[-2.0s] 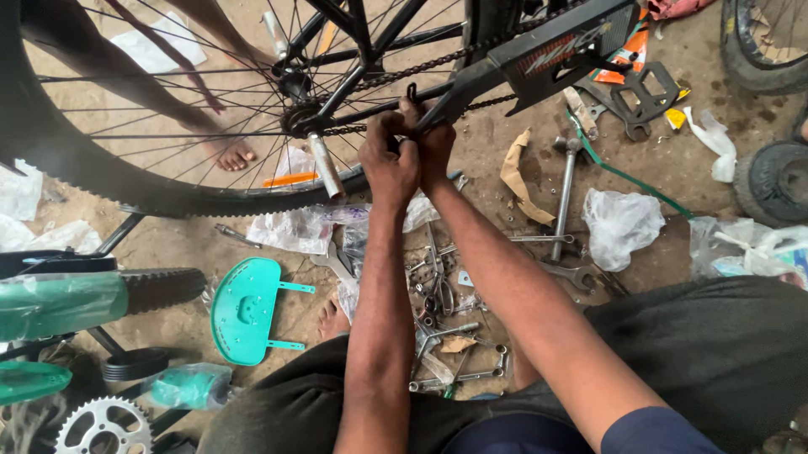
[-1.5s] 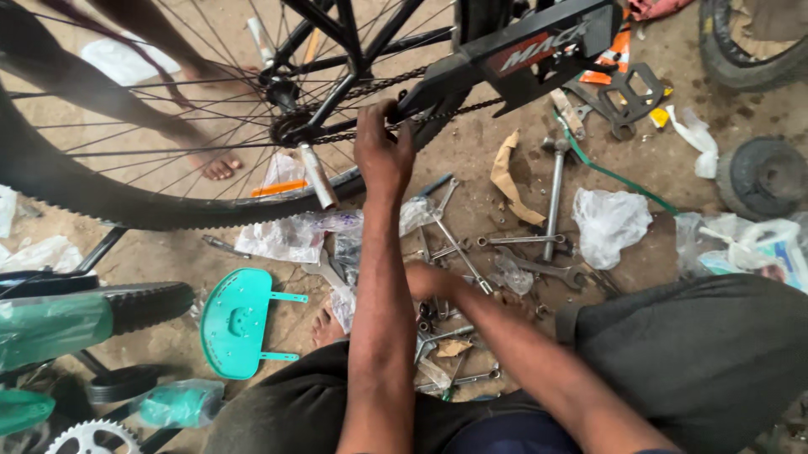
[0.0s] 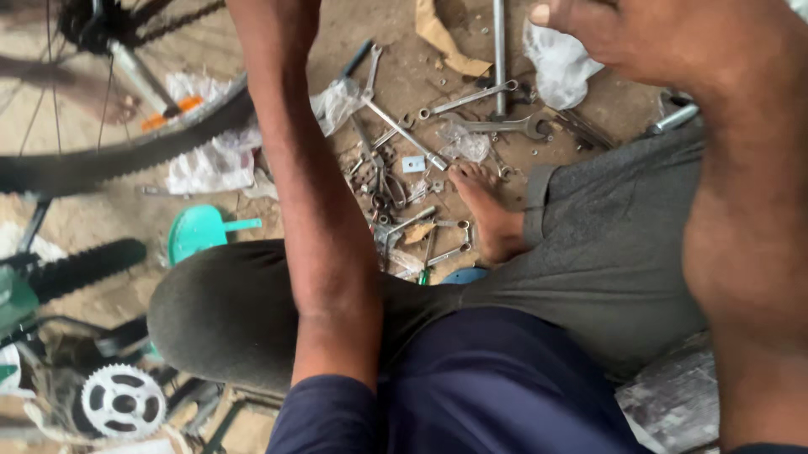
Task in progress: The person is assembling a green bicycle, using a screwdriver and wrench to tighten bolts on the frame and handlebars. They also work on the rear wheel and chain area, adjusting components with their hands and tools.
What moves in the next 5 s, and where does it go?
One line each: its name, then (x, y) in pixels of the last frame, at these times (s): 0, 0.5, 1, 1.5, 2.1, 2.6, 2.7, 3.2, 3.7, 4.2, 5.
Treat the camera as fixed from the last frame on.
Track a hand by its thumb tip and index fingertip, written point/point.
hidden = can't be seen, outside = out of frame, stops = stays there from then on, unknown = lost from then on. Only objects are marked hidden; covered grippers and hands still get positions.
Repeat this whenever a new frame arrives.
grey tub of nuts and bolts: hidden hidden (621, 212) (566, 228) (579, 203) (586, 207) stops
small black clamp with bolt: hidden hidden hidden (611, 127) (560, 127) (573, 126) (582, 121) (567, 103) (638, 154) (626, 112) (515, 104)
small silver nut: hidden hidden hidden hidden hidden hidden hidden (607, 187) (651, 165) (634, 113) hidden

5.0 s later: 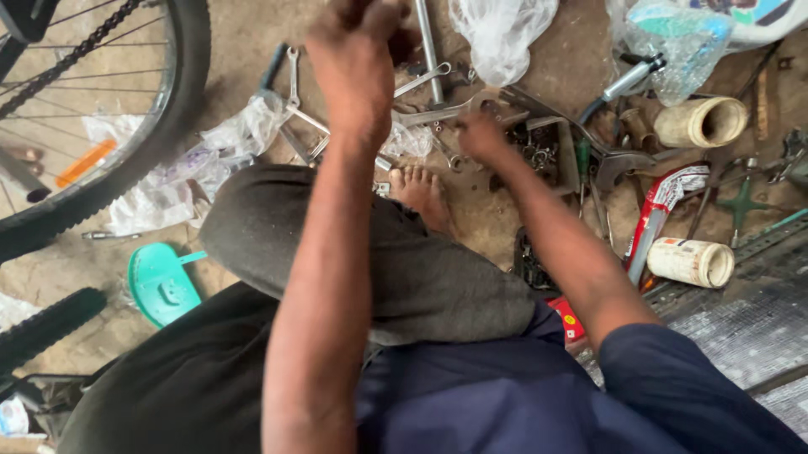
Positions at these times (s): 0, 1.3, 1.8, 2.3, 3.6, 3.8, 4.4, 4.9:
small black clamp with bolt: (400, 38) (519, 56) (542, 58) (517, 57) (343, 86) (294, 138) (286, 187) (284, 176)
left hand: outside (517, 49)/(517, 42) (542, 55)/(546, 47) (507, 73)/(511, 70) (334, 39)/(340, 50) (267, 119)/(287, 109) (272, 187)/(276, 197) (258, 168)/(277, 181)
right hand: (460, 124)/(456, 116) (532, 52)/(537, 39) (517, 79)/(515, 71) (537, 164)/(531, 157) outside (373, 101)/(355, 84) (301, 183)/(287, 167) (294, 167)/(285, 158)

